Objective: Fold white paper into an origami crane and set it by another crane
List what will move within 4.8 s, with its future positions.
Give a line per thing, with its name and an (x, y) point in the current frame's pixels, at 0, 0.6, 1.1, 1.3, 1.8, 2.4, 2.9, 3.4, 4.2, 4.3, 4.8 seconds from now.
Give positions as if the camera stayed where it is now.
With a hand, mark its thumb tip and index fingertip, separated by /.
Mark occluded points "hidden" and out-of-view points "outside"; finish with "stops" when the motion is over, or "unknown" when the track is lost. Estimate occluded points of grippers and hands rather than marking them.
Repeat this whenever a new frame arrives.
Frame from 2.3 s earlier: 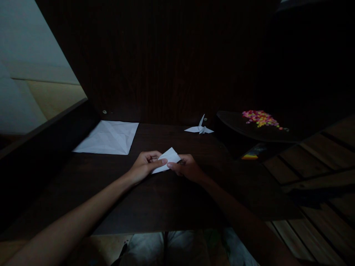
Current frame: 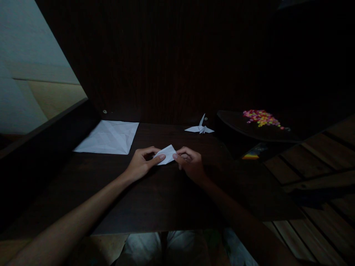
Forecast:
partly folded white origami paper: (167, 154) (167, 171) (167, 155) (167, 149) (168, 148) (167, 149) (165, 153) (167, 150) (166, 155) stops
left hand: (166, 157)/(166, 157) (168, 167)/(167, 171) (163, 151)/(158, 142) (167, 156)/(158, 144) (166, 156)/(160, 150) (164, 153)/(159, 152) (164, 154)/(159, 150) (164, 152)/(160, 148) (164, 156)/(156, 148) (164, 155)/(157, 146) (165, 158)/(164, 155)
right hand: (174, 155)/(175, 157) (169, 166)/(171, 167) (174, 153)/(174, 155) (173, 153)/(176, 152) (172, 154)/(175, 153) (169, 157)/(173, 157) (170, 159)/(173, 156) (171, 158)/(175, 149) (173, 155)/(174, 150) (172, 156)/(174, 149) (172, 158)/(172, 156)

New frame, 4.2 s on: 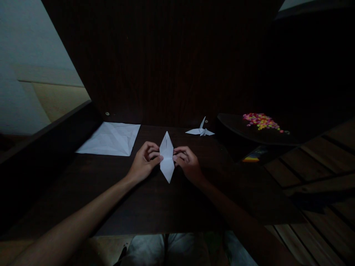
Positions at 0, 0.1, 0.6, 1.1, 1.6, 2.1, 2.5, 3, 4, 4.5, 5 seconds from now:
partly folded white origami paper: (167, 157) (167, 157) (167, 158) (167, 147) (167, 148) (171, 149) (172, 150) (171, 150) (169, 150) (169, 153) (170, 159)
left hand: (165, 158)/(158, 150) (165, 157)/(159, 148) (166, 160)/(166, 157) (164, 157)/(166, 155) (165, 156)/(158, 153) (170, 167)/(170, 156) (170, 166)/(170, 156) (168, 161)/(170, 155) (166, 159)/(166, 152) (167, 158)/(167, 157) (170, 162)/(167, 163)

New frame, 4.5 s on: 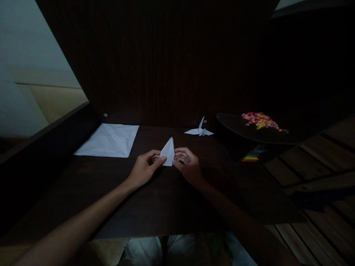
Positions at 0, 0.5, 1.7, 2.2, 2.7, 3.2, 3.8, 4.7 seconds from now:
partly folded white origami paper: (168, 154) (168, 159) (168, 177) (167, 178) (166, 164) (166, 153) (168, 150) (167, 149)
left hand: (166, 159)/(166, 158) (169, 163)/(166, 164) (173, 175)/(171, 179) (173, 177)/(169, 181) (169, 164)/(167, 166) (167, 164)/(163, 146) (166, 162)/(160, 154) (166, 161)/(161, 155)
right hand: (172, 161)/(174, 153) (171, 160)/(173, 158) (170, 162)/(173, 167) (170, 162)/(173, 168) (166, 168)/(168, 160) (169, 162)/(170, 148) (172, 159)/(175, 147) (173, 161)/(173, 154)

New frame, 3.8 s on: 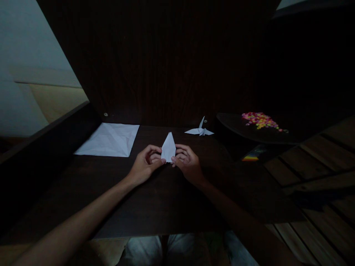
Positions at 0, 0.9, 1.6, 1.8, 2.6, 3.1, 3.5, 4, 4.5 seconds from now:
left hand: (166, 162)/(161, 153) (166, 161)/(161, 154) (164, 159)/(166, 160) (168, 161)/(166, 156) (167, 161)/(163, 148) (166, 162)/(162, 139) (168, 163)/(162, 140) (168, 163)/(174, 158) (166, 160)/(161, 147)
right hand: (172, 158)/(175, 147) (173, 160)/(174, 154) (174, 159)/(173, 158) (172, 159)/(176, 155) (172, 161)/(174, 147) (171, 161)/(171, 147) (173, 157)/(178, 152) (172, 159)/(170, 158) (173, 157)/(172, 146)

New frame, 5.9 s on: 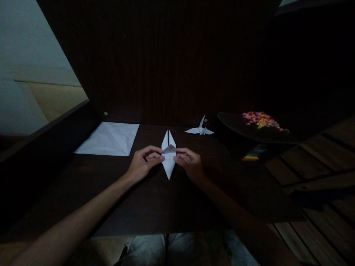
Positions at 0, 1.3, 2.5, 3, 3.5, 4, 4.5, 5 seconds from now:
partly folded white origami paper: (169, 155) (159, 147) (159, 156) (165, 164) (168, 158) (167, 155) (167, 155) (168, 161)
left hand: (165, 159)/(162, 154) (160, 152)/(145, 144) (164, 157)/(163, 157) (170, 167)/(171, 164) (165, 157)/(164, 163) (166, 156)/(164, 161) (167, 157)/(166, 160) (167, 161)/(162, 166)
right hand: (174, 158)/(174, 152) (166, 167)/(169, 152) (169, 163)/(170, 165) (170, 162)/(173, 170) (171, 157)/(173, 163) (167, 165)/(170, 162) (167, 166)/(168, 164) (171, 161)/(170, 167)

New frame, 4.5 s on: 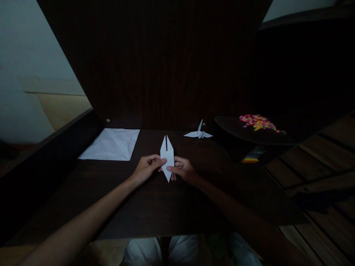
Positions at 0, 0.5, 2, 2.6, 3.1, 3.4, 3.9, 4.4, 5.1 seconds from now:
partly folded white origami paper: (167, 159) (168, 164) (166, 178) (169, 173) (175, 177) (174, 177) (175, 176) (175, 174) (176, 177)
left hand: (167, 161)/(166, 164) (167, 165)/(162, 169) (173, 176)/(173, 176) (168, 166)/(169, 164) (165, 170)/(167, 156) (164, 171)/(164, 160) (165, 168)/(160, 166) (168, 168)/(167, 162) (168, 169)/(168, 166)
right hand: (167, 169)/(169, 168) (171, 165)/(170, 171) (177, 165)/(175, 159) (172, 174)/(174, 169) (176, 173)/(176, 170) (175, 174)/(176, 172) (175, 172)/(176, 172) (175, 170)/(177, 169) (169, 172)/(173, 173)

